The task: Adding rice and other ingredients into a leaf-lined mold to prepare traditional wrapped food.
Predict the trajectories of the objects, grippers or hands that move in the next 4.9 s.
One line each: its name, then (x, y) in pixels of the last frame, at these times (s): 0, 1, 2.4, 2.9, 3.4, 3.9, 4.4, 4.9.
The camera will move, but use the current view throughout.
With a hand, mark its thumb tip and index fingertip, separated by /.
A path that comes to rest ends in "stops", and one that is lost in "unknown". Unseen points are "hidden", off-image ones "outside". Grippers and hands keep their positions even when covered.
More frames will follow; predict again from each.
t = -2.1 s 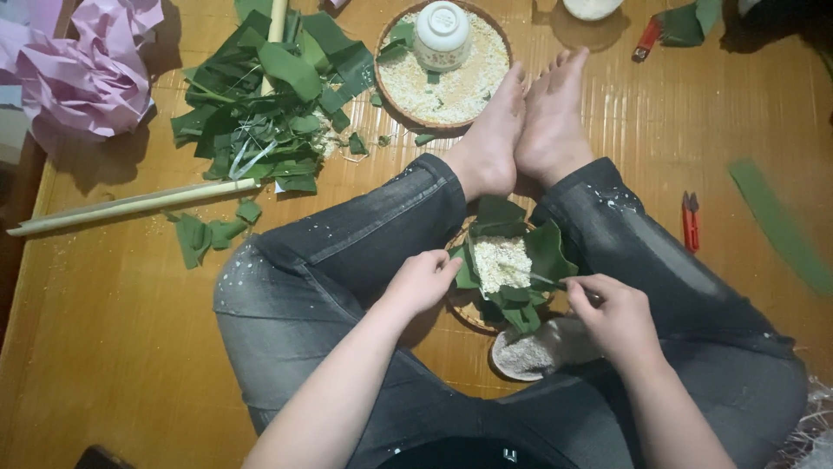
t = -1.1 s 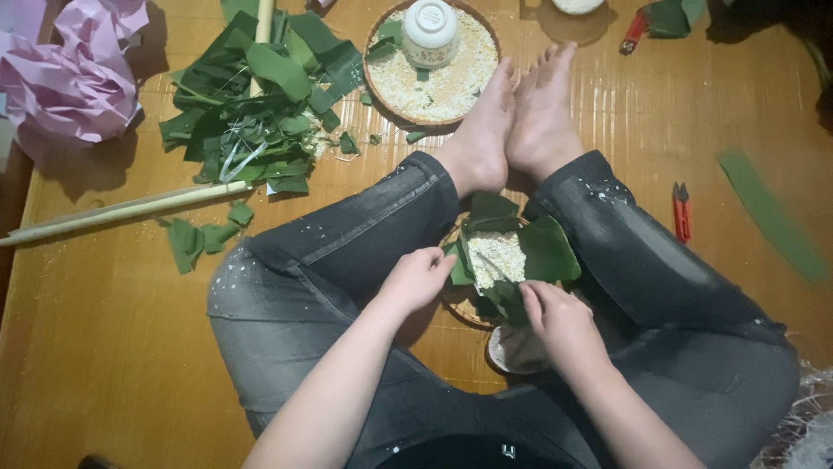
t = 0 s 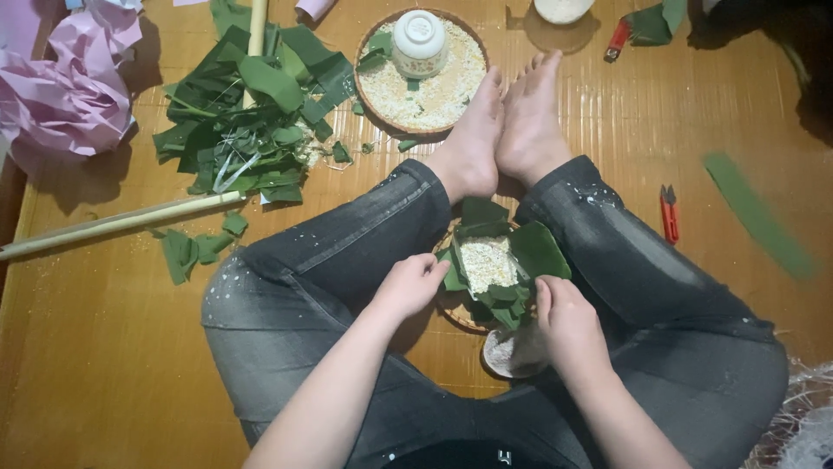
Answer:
right hand: (541, 290)/(542, 285) (548, 287)/(546, 283) (532, 296)/(531, 289) (525, 291)/(522, 281) (529, 285)/(530, 278) (530, 288)/(533, 281) stops

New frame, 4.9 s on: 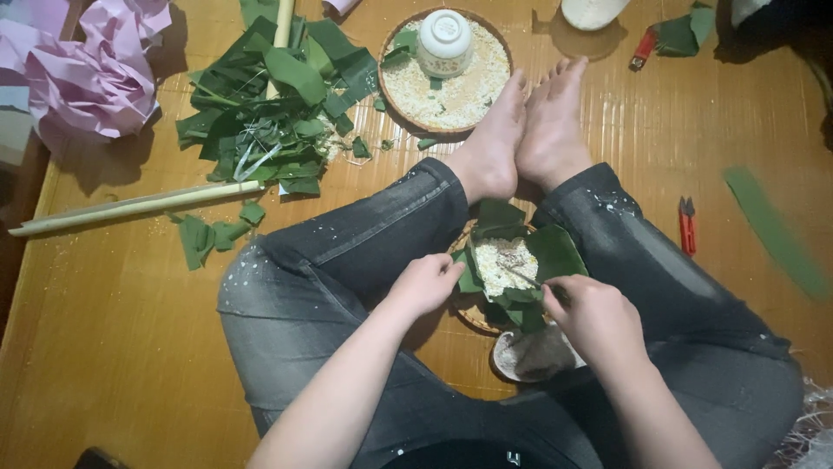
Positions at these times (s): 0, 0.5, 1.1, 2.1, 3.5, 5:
scissors with amber and black handles: (541, 288) (543, 283) (540, 292) (556, 275) (554, 299) (568, 301)
right hand: (545, 291)/(553, 288) (545, 286)/(553, 284) (546, 294)/(554, 293) (561, 283)/(561, 277) (561, 296)/(563, 300) (581, 300)/(576, 303)

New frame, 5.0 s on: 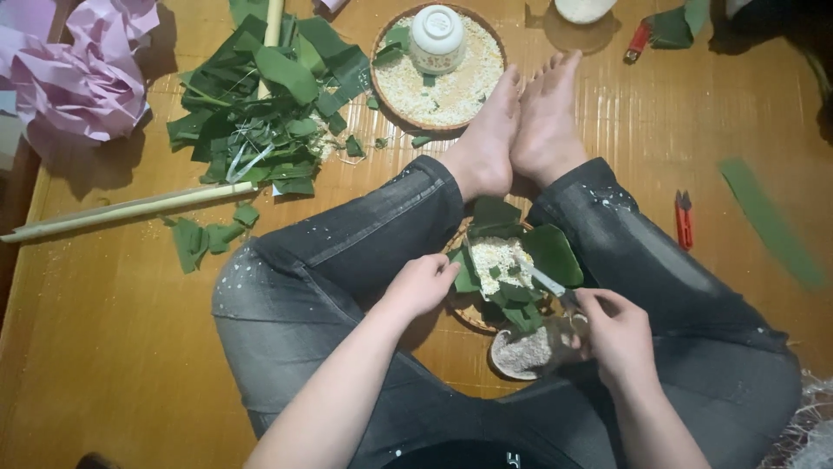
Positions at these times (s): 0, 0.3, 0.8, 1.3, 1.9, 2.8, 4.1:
scissors with amber and black handles: (565, 296) (548, 305) (558, 302) (557, 299) (575, 288) (567, 293) (546, 295)
right hand: (578, 295)/(573, 297) (557, 299)/(555, 298) (578, 304)/(574, 306) (571, 302)/(569, 298) (588, 289)/(585, 286) (570, 297)/(572, 289) (557, 299)/(556, 292)

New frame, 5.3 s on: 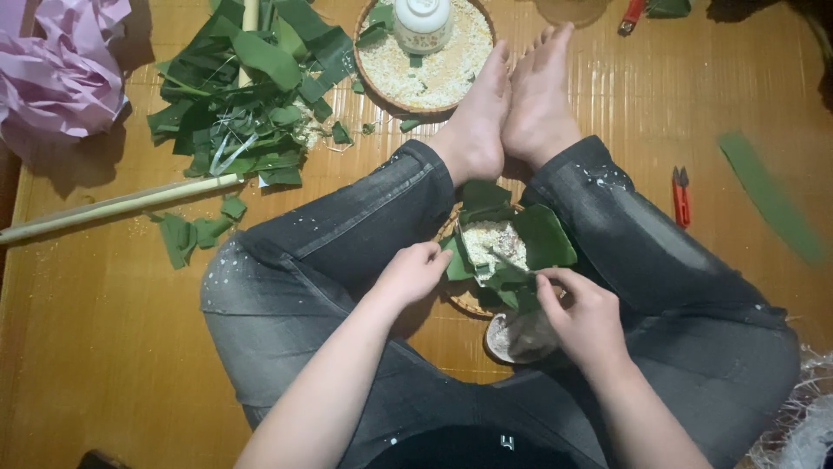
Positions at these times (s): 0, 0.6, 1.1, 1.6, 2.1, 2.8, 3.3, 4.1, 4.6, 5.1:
scissors with amber and black handles: (534, 279) (537, 285) (525, 299) (520, 299) (508, 281) (531, 280) (540, 285) (676, 169) (697, 158) (710, 153)
left hand: (445, 254)/(436, 276) (446, 254)/(436, 276) (445, 254)/(436, 277) (448, 253)/(438, 275) (449, 254)/(440, 275) (449, 251)/(439, 270) (448, 250)/(438, 266) (375, 200)/(380, 219) (399, 172)/(368, 167) (414, 158)/(387, 160)
right hand: (544, 283)/(542, 276) (545, 287)/(544, 283) (528, 325)/(531, 282) (512, 317)/(537, 306) (503, 289)/(511, 295) (530, 294)/(542, 311) (542, 304)/(553, 312) (693, 187)/(659, 185) (674, 165)/(726, 145) outside

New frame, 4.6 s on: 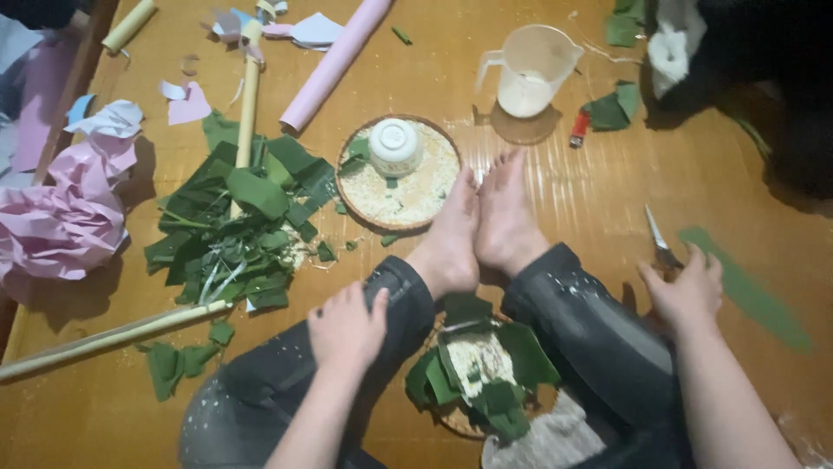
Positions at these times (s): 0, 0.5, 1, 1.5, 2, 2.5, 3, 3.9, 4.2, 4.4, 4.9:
clear plastic measuring jug of rice: (534, 70) (534, 70) (533, 71) (617, 120) (656, 175) (638, 326) (527, 427) (540, 460) (539, 444) (545, 451) (551, 442)
left hand: (383, 295)/(354, 289) (397, 278)/(372, 281) (400, 276)/(375, 279) (394, 274)/(368, 279) (391, 280)/(363, 283) (377, 287)/(361, 282) (440, 402)/(497, 379) (459, 399)/(528, 408) (461, 399)/(528, 403) (456, 402)/(532, 400) (462, 395)/(542, 393)
right hand: (643, 267)/(687, 247) (485, 106)/(491, 96) (530, 81)/(517, 94) (608, 157)/(592, 168) (657, 211)/(645, 221) (664, 404)/(691, 413) outside outside outside outside outside

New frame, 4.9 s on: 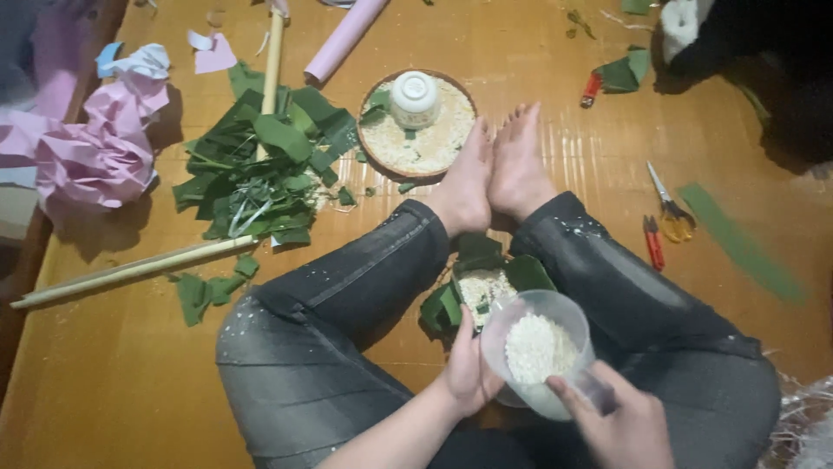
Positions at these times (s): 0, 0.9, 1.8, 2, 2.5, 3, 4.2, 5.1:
clear plastic measuring jug of rice: (539, 352) (531, 370) (525, 367) (538, 361) (536, 360) (553, 357) (581, 359) (587, 320)
left hand: (462, 307)/(533, 308) (467, 302)/(536, 314) (462, 318)/(527, 312) (477, 316)/(534, 317) (461, 305)/(529, 308) (468, 299)/(525, 301) (488, 289)/(501, 287) (480, 241)/(496, 264)
right hand: (559, 396)/(580, 386) (547, 401)/(558, 401) (494, 447)/(579, 345) (506, 421)/(603, 331) (518, 409)/(592, 328) (522, 420)/(590, 335) (552, 404)/(637, 329) (573, 377)/(648, 286)

